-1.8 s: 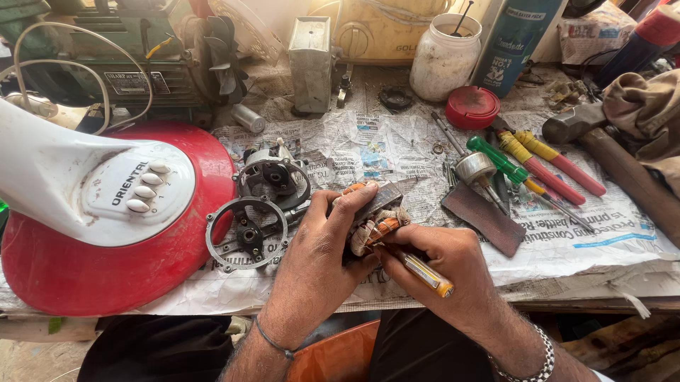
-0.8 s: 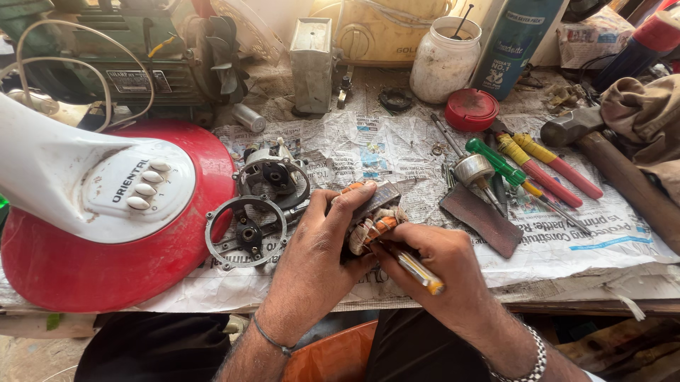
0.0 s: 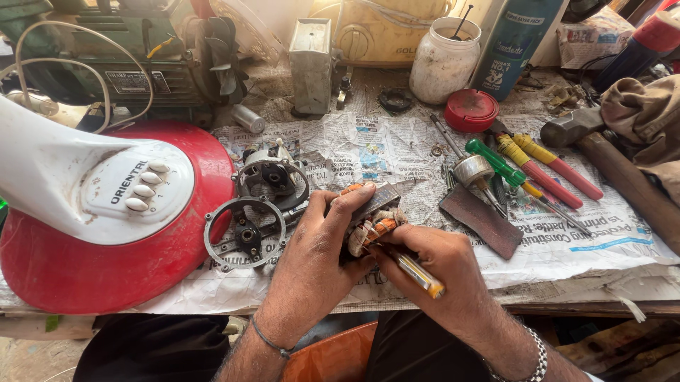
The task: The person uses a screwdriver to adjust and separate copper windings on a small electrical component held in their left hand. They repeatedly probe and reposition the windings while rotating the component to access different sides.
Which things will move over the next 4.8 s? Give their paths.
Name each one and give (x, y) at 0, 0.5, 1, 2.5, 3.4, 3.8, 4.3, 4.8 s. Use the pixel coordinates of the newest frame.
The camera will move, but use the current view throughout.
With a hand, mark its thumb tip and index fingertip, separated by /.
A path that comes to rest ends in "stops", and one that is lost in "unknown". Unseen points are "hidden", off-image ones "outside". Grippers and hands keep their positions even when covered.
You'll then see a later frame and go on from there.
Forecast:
yellow-handled screwdriver: (411, 267) (413, 270) (412, 269) (418, 268) (422, 268) (422, 271) (432, 277) (433, 267)
right hand: (380, 260)/(382, 246) (382, 260)/(384, 247) (382, 260)/(384, 245) (385, 258)/(386, 242) (389, 259)/(388, 245) (389, 259)/(388, 249) (398, 258)/(400, 240) (395, 251)/(398, 233)

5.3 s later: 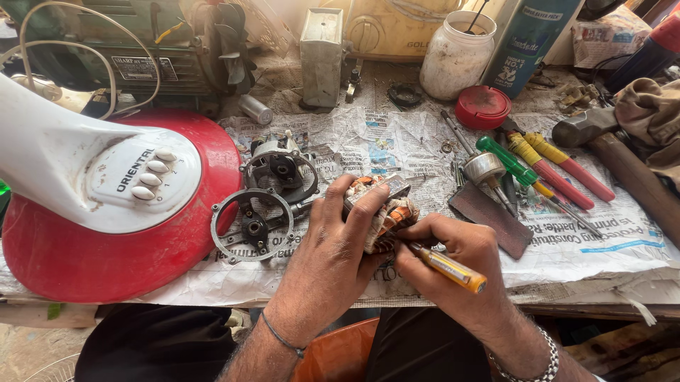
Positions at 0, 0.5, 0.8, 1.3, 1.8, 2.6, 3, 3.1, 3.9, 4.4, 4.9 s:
yellow-handled screwdriver: (441, 264) (444, 265) (440, 265) (442, 262) (478, 249) (440, 261) (442, 265) (436, 266) (437, 266) (436, 261) (431, 255)
left hand: (379, 261)/(382, 190) (377, 264)/(376, 185) (379, 263)/(379, 186) (378, 263)/(376, 186) (387, 265)/(369, 184) (389, 260)/(377, 183) (390, 263)/(376, 185) (388, 261)/(376, 183) (385, 263)/(373, 185) stops
right hand: (399, 248)/(404, 239) (400, 247)/(408, 241) (399, 246)/(409, 241) (398, 248)/(405, 245) (432, 230)/(433, 226) (397, 250)/(400, 231) (398, 253)/(403, 237) (396, 252)/(400, 234) (395, 253)/(403, 238) (394, 247)/(399, 232) (391, 246)/(389, 230)

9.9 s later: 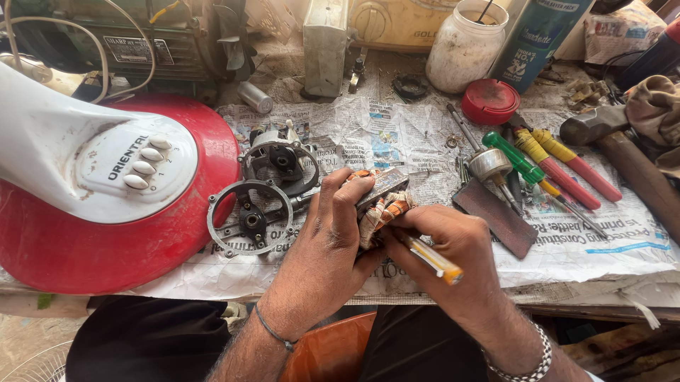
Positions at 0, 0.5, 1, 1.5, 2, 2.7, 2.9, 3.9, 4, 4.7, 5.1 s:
motor stator with copper windings: (377, 206) (377, 205) (378, 206) (378, 206) (381, 207) (381, 207) (381, 206) (379, 208) (377, 209) (354, 199) (351, 199)
yellow-handled screwdriver: (425, 254) (422, 259) (430, 257) (429, 258) (444, 259) (442, 261) (440, 262) (541, 278) (557, 279) (471, 250) (477, 255)
left hand: (383, 254)/(366, 179) (379, 256)/(366, 177) (381, 257)/(366, 179) (381, 256)/(368, 179) (388, 255)/(370, 181) (387, 258)/(371, 180) (385, 257)/(370, 179) (392, 252)/(355, 180) (396, 253)/(352, 178) (374, 242)/(310, 147) (372, 240)/(313, 154)
right hand: (386, 241)/(391, 223) (386, 244)/(392, 226) (389, 242)/(394, 232) (390, 239)/(392, 229) (398, 242)/(406, 234) (397, 242)/(408, 234) (397, 243)/(406, 234) (483, 231)/(478, 235) (500, 228)/(492, 232) (415, 259)/(432, 216) (412, 253)/(436, 224)

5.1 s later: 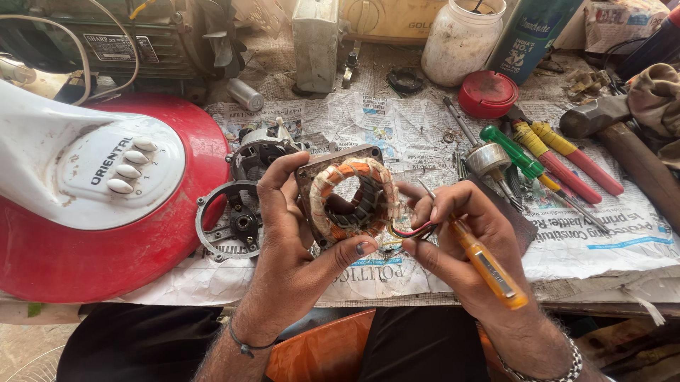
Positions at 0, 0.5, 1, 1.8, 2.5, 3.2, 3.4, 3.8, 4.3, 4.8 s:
motor stator with copper windings: (346, 197) (350, 199) (334, 189) (336, 191) (332, 189) (348, 200) (353, 205) stops
yellow-handled screwdriver: (476, 253) (466, 250) (447, 271) (446, 274) (415, 301) (399, 319) (398, 331) (431, 314) (475, 292) (522, 269)
left hand: (368, 239)/(306, 152) (372, 244)/(309, 156) (360, 226)/(290, 152) (362, 222)/(293, 154) (360, 218)/(292, 157) (370, 229)/(311, 161) (376, 235)/(323, 164) (372, 234)/(323, 160) (369, 234)/(322, 159) (374, 241)/(325, 160)
right hand: (410, 251)/(434, 221) (404, 248)/(423, 217) (415, 237)/(439, 230) (409, 237)/(429, 229) (398, 286)/(400, 272) (375, 306)/(379, 285) (377, 317)/(381, 301) (371, 314)/(384, 307) (376, 317)/(381, 304) (468, 215)/(453, 208)

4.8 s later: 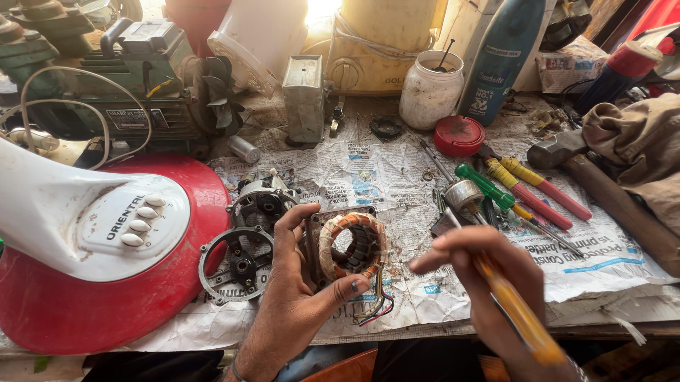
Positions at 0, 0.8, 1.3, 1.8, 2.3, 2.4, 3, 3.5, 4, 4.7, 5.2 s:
motor stator with copper windings: (346, 247) (390, 254) (416, 227) (383, 244) (378, 248) (378, 248) (378, 247) (379, 244) (379, 245) (375, 253) (369, 251)
yellow-handled screwdriver: (504, 295) (479, 270) (486, 270) (442, 279) (439, 283) (439, 282) (439, 281) (440, 280) (440, 282) (433, 294) (435, 293)
left hand: (364, 276)/(316, 203) (399, 330)/(334, 201) (404, 311)/(409, 292) (370, 287)/(361, 271) (362, 268)/(350, 267) (358, 275)/(340, 261) (356, 299)/(349, 275) (364, 291)/(354, 272) (351, 268)/(345, 265) (353, 271)/(346, 266) (362, 281)/(341, 251)
right hand: (450, 247)/(436, 240) (429, 249)/(446, 244) (447, 234)/(468, 234) (411, 249)/(432, 249) (405, 257)/(425, 253) (406, 257)/(426, 253) (404, 255)/(425, 252) (405, 253)/(426, 251) (405, 254)/(427, 251) (399, 266)/(419, 258) (398, 267)/(413, 255)

